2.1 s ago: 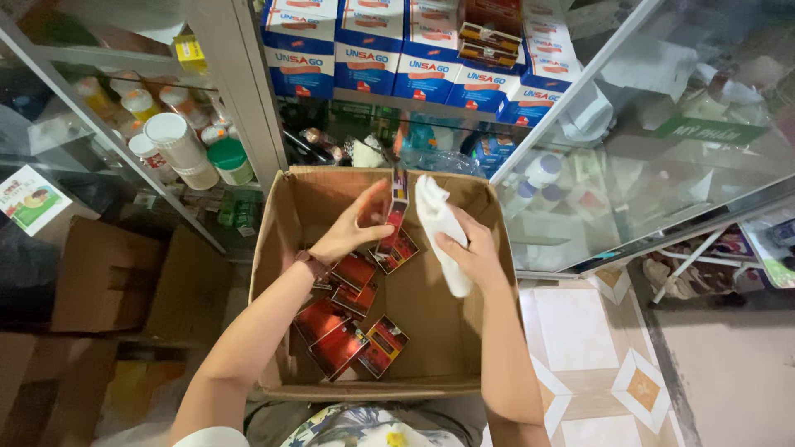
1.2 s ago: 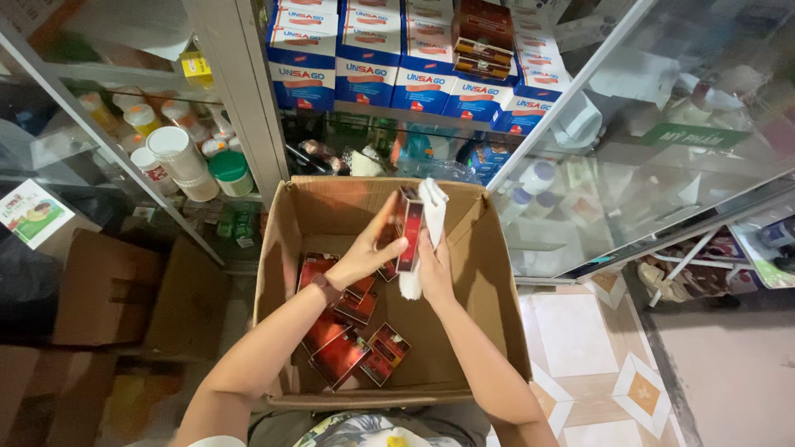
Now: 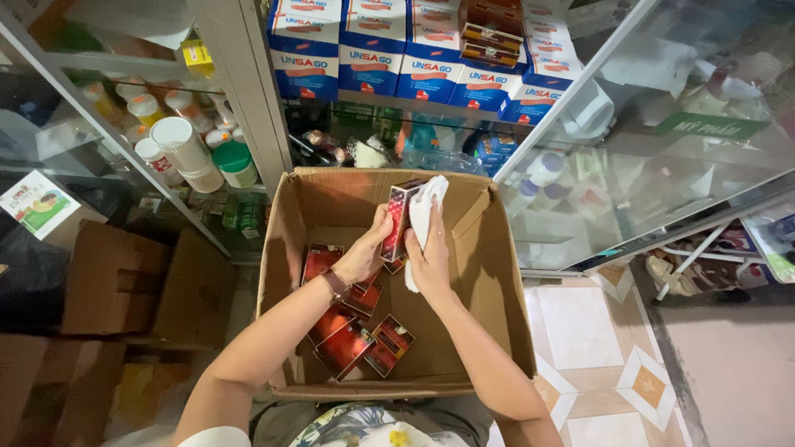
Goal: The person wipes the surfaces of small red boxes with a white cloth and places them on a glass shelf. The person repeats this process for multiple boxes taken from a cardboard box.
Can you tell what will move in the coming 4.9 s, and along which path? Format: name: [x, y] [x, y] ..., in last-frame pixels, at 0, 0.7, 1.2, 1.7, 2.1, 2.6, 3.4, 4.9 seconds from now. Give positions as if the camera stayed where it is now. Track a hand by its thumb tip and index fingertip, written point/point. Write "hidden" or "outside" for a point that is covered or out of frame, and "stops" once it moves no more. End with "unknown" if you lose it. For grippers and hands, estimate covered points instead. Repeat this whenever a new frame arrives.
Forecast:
white cloth: [424, 219] [414, 213] [367, 244] [397, 229] [415, 242] [463, 232] [482, 224] [474, 228]
small red box: [399, 220] [397, 233] [381, 192] [369, 191] [375, 198] [420, 219] [507, 40] hidden
left hand: [390, 215]/[403, 208] [382, 219]/[399, 189] [342, 182]/[401, 196] [336, 175]/[376, 175] [348, 185]/[375, 179] [379, 195]/[393, 185] [472, 82]/[453, 67] [437, 171]/[433, 178]
right hand: [410, 231]/[436, 200] [403, 236]/[424, 199] [372, 273]/[351, 246] [404, 244]/[383, 234] [415, 234]/[427, 211] [454, 228]/[450, 208] [487, 212]/[482, 200] [475, 217]/[480, 199]

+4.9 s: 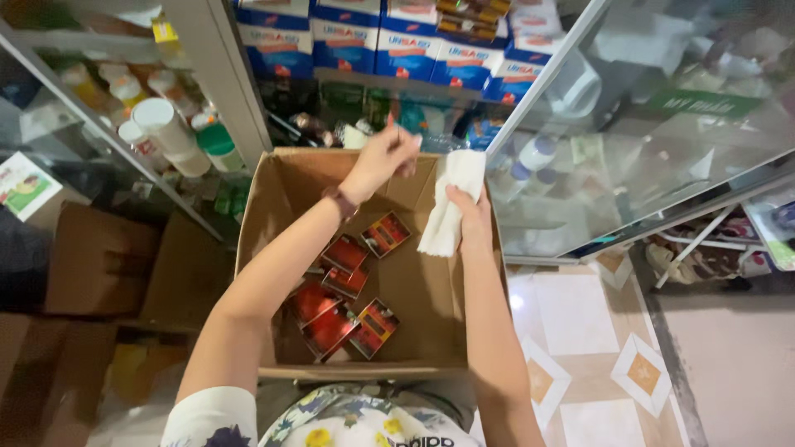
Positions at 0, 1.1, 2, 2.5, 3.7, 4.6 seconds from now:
white cloth: [452, 201] [436, 209] [408, 192] [415, 191] [397, 187] [401, 209]
small red box: [344, 253] [347, 242] [384, 175] [387, 178] [361, 187] [356, 183]
left hand: [414, 144]/[411, 152] [371, 224]/[365, 232] [360, 188]/[384, 189] [366, 205]/[385, 171] [369, 202]/[376, 161] [346, 169]/[364, 166]
right hand: [451, 190]/[459, 173] [433, 197]/[439, 183] [398, 205]/[423, 171] [406, 204]/[429, 171] [397, 223]/[403, 186] [387, 216]/[400, 182]

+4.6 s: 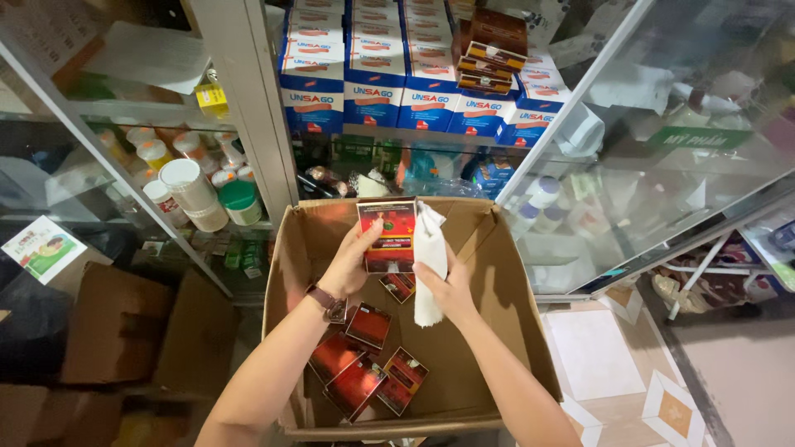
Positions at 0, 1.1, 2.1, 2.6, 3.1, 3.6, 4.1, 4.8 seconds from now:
white cloth: [430, 258] [436, 250] [423, 275] [442, 278] [459, 259] [459, 255] [478, 261] [483, 272]
small red box: [389, 236] [403, 258] [395, 228] [414, 249] [422, 264] [427, 277] [402, 212] [451, 102]
left hand: [378, 223]/[393, 219] [403, 259]/[422, 248] [392, 245]/[395, 216] [391, 273]/[424, 260] [390, 236]/[401, 217] [406, 252]/[411, 229] [373, 222]/[365, 199] [439, 136]/[409, 106]
right hand: [418, 267]/[427, 232] [424, 258]/[451, 223] [444, 243]/[411, 239] [443, 246]/[419, 241] [449, 262]/[435, 240] [451, 265]/[442, 244] [476, 254]/[466, 244] [473, 270]/[475, 250]

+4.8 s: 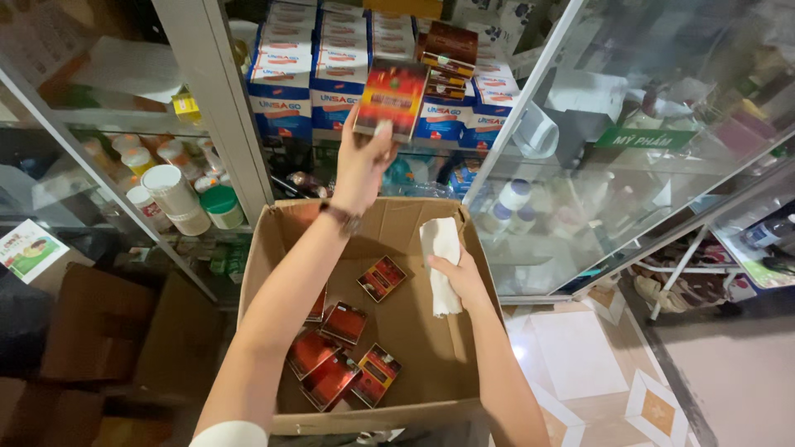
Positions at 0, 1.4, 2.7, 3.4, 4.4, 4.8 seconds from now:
white cloth: [442, 263] [446, 264] [425, 271] [371, 257] [412, 246] [416, 266]
small red box: [391, 99] [446, 37] stops
small red box: [344, 323] [344, 323] [379, 263] [394, 240] [377, 253] [382, 256]
left hand: [385, 131]/[360, 105] [424, 88]/[403, 61] [369, 265]/[377, 249] [348, 239]/[390, 243] [377, 266]/[387, 240] [372, 244]/[378, 234]
right hand: [431, 260]/[437, 243] [435, 262]/[443, 252] [421, 270]/[433, 243] [370, 284]/[371, 247] [413, 271]/[417, 241] [410, 271]/[417, 246]

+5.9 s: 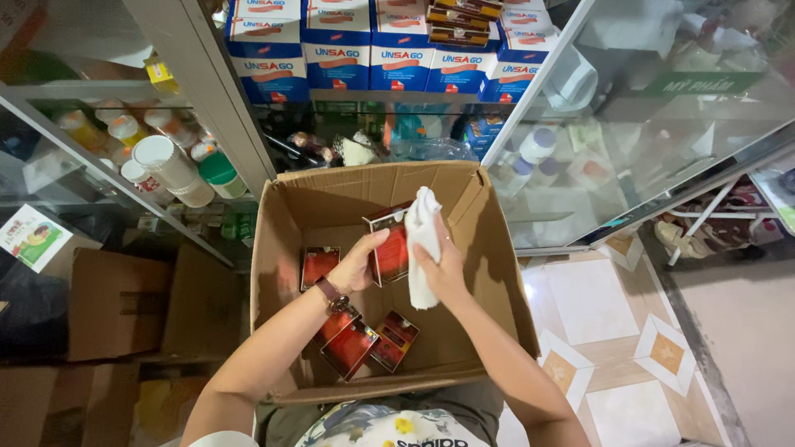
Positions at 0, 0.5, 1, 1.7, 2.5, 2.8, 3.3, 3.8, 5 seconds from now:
white cloth: [422, 243] [425, 251] [392, 247] [416, 260] [437, 244] [437, 242] [438, 246] [445, 246] [458, 243]
small red box: [391, 246] [369, 218] [364, 222] [388, 226] [394, 186] [371, 77] [374, 7] [373, 5] hidden
left hand: [383, 230]/[405, 230] [329, 194]/[365, 189] [332, 197]/[378, 201] [368, 208]/[361, 198] [371, 194]/[364, 162] [348, 97]/[334, 79] [377, 38]/outside [364, 21]/[345, 13] [396, 254]/[399, 216]
right hand: [415, 244]/[435, 210] [421, 245]/[416, 232] [405, 262]/[383, 247] [403, 261]/[415, 220] [434, 234]/[421, 222] [434, 231]/[420, 215] [435, 237]/[418, 225] [443, 233]/[431, 225] [458, 226]/[455, 213]

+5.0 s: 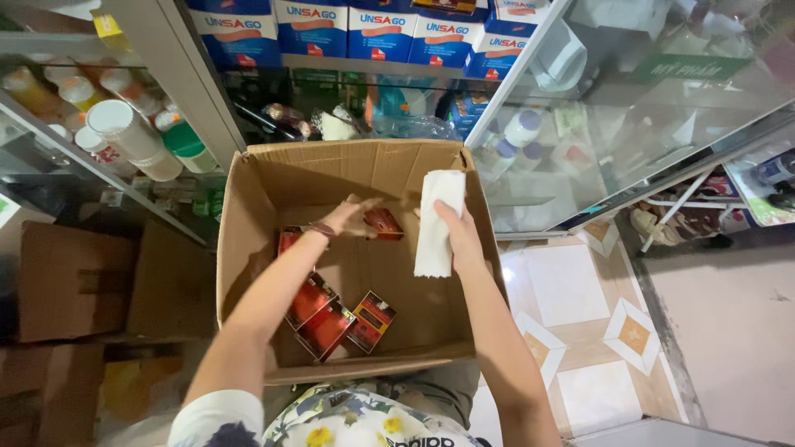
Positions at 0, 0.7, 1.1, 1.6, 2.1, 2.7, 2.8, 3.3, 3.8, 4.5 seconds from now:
white cloth: [439, 223] [398, 232] [359, 225] [422, 213] [407, 204] [399, 238] [389, 235] [354, 240] [400, 232] [416, 219]
small red box: [383, 223] [357, 202] [380, 195] [366, 195] [355, 210] [339, 207] [340, 205] [364, 197] [357, 219] [363, 207]
left hand: [376, 235]/[381, 195] [360, 192]/[376, 175] [343, 183]/[393, 192] [378, 221]/[386, 185] [367, 232]/[382, 195] [350, 185]/[362, 183] [349, 183]/[357, 173] [339, 190]/[388, 199] [346, 198]/[378, 198] [358, 183]/[359, 169]
right hand: [439, 206]/[437, 194] [397, 220]/[402, 198] [350, 253]/[351, 216] [414, 221]/[437, 181] [406, 232]/[411, 196] [388, 246]/[392, 211] [377, 253]/[384, 217] [354, 261]/[348, 229] [390, 229]/[401, 197] [405, 220]/[431, 183]

